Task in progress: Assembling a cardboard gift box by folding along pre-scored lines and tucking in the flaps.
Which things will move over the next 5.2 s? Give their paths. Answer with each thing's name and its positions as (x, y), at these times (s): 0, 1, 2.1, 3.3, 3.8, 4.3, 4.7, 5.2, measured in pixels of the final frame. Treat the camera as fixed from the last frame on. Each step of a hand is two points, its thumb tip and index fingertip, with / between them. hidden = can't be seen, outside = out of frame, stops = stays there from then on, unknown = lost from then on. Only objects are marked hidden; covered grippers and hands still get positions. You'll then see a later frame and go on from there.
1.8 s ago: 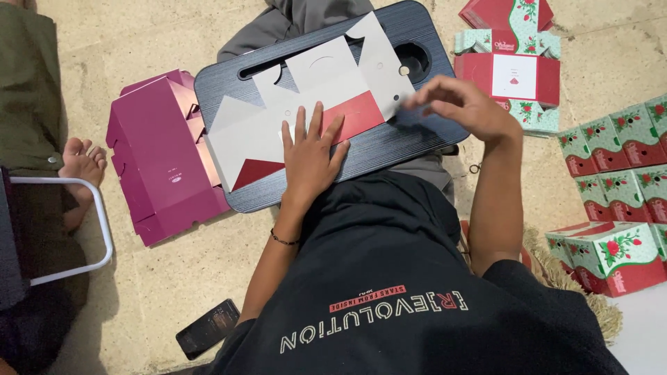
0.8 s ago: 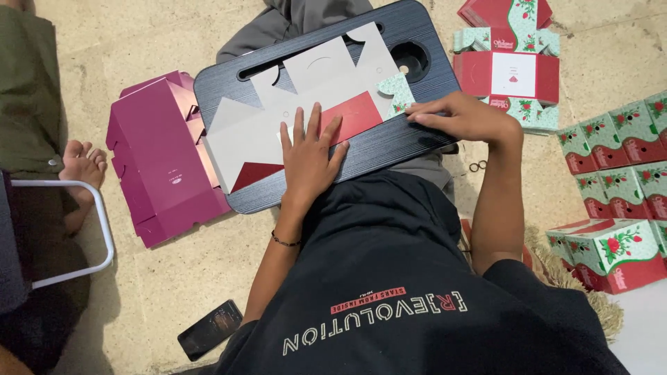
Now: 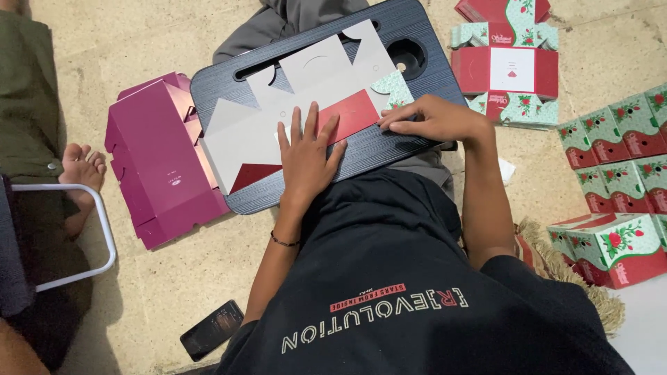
red and mint floral cardboard gift box: (311, 100) (308, 101) (314, 110) (338, 73) stops
left hand: (345, 141)/(337, 115) (345, 142)/(338, 116) (348, 148)/(343, 134) (351, 152)/(336, 123) (347, 151)/(335, 125) (351, 155)/(336, 125) (352, 155)/(335, 125) (354, 149)/(335, 125)
right hand: (388, 128)/(377, 127) (397, 101)/(392, 94) (391, 101)/(395, 81) (384, 152)/(384, 144) (351, 161)/(352, 160) (350, 159)/(357, 158) (353, 165)/(361, 163) (352, 164)/(359, 158)

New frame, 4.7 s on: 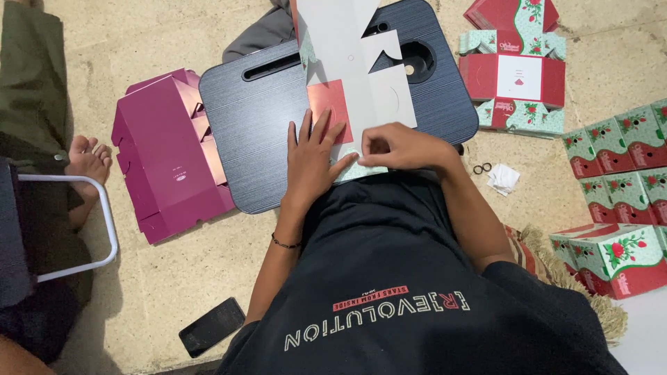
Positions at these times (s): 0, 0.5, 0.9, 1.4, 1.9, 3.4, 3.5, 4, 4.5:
red and mint floral cardboard gift box: (347, 75) (344, 73) (345, 73) (348, 79) (346, 78) (353, 75) (351, 79) (349, 82) (348, 95)
left hand: (358, 155)/(342, 125) (361, 149)/(342, 124) (363, 158)/(340, 123) (346, 166)/(335, 115) (353, 156)/(345, 125) (339, 131)/(330, 105) (336, 130)/(326, 113) (336, 141)/(333, 119) (332, 154)/(328, 136)
right hand: (359, 164)/(368, 163) (359, 164)/(366, 158) (406, 102)/(420, 86) (349, 155)/(352, 148) (366, 133)/(363, 117) (348, 157)/(345, 133) (342, 167)/(339, 143) (352, 153)/(346, 132) (347, 169)/(346, 140)

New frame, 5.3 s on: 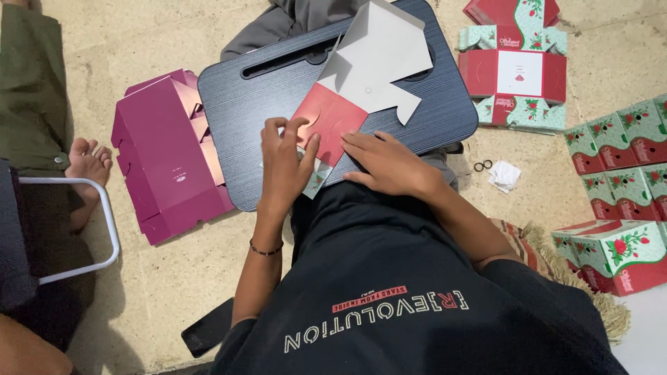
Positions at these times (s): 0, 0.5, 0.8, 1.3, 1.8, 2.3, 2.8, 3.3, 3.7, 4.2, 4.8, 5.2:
red and mint floral cardboard gift box: (343, 96) (340, 99) (340, 101) (344, 99) (342, 100) (342, 101) (341, 102) (329, 111) (324, 111) (317, 110) (311, 110) (311, 111)
left hand: (319, 138)/(308, 125) (330, 151)/(314, 142) (320, 146)/(316, 126) (325, 145)/(321, 121) (327, 144)/(321, 120) (328, 145)/(321, 121) (333, 148)/(322, 122) (309, 161)/(300, 131) (355, 154)/(349, 116) stops
right hand: (345, 175)/(340, 144) (343, 179)/(338, 149) (344, 184)/(335, 163) (382, 108)/(388, 75) (373, 135)/(372, 99) (359, 140)/(366, 109) (359, 132)/(368, 108) (356, 134)/(364, 124) (350, 150)/(357, 135) (393, 132)/(397, 115) (371, 131)/(381, 102) (353, 151)/(358, 120)

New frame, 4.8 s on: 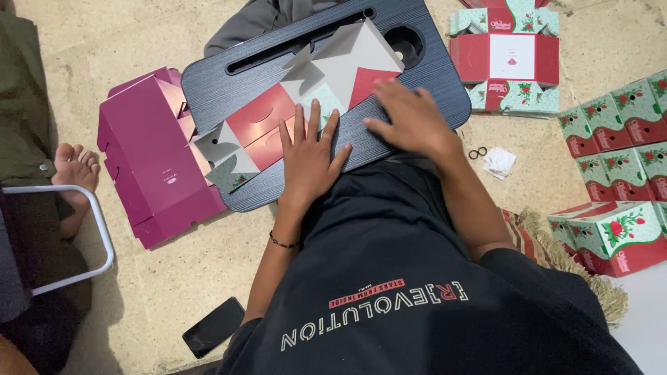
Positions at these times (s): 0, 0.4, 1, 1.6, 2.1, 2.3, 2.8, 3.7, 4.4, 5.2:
red and mint floral cardboard gift box: (300, 105) (300, 106) (298, 105) (297, 107) (299, 103) (310, 100) (336, 85) (348, 87) (347, 79) (327, 72)
right hand: (362, 124)/(371, 93) (345, 146)/(349, 113) (349, 142)/(354, 108) (355, 121)/(363, 91) (348, 108)/(357, 72) (360, 97)/(377, 78) (317, 88)/(320, 75) (316, 115)/(316, 114) (354, 97)/(357, 94) (365, 67)/(361, 56)

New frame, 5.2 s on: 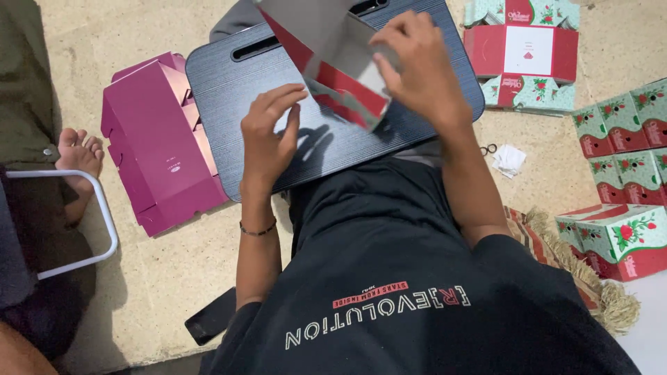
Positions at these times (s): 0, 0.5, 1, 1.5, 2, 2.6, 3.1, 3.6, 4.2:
red and mint floral cardboard gift box: (336, 63) (344, 53) (338, 60) (335, 59) (337, 58) (332, 56) (342, 56) (340, 69) (340, 82)
left hand: (294, 103)/(305, 91) (326, 84)/(328, 79) (324, 87)/(324, 86) (329, 90)/(329, 89) (331, 88)/(330, 88) (329, 94)/(330, 99) (322, 99)/(325, 88) (302, 8)/(281, 29) (297, 78)/(285, 97)
right hand: (376, 58)/(372, 46) (353, 85)/(353, 91) (348, 91)/(348, 99) (352, 106)/(361, 98) (354, 108)/(352, 105) (362, 81)/(359, 78) (328, 132)/(318, 85) (377, 2)/(404, 30) (376, 73)/(397, 86)

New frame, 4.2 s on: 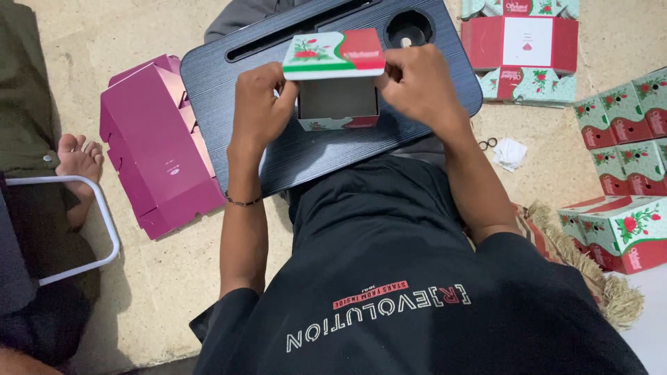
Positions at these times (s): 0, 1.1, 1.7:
left hand: (292, 77)/(280, 97) (306, 106)/(307, 98) (306, 107)/(307, 103)
right hand: (372, 69)/(393, 82) (378, 92)/(377, 86) (381, 95)/(377, 96)

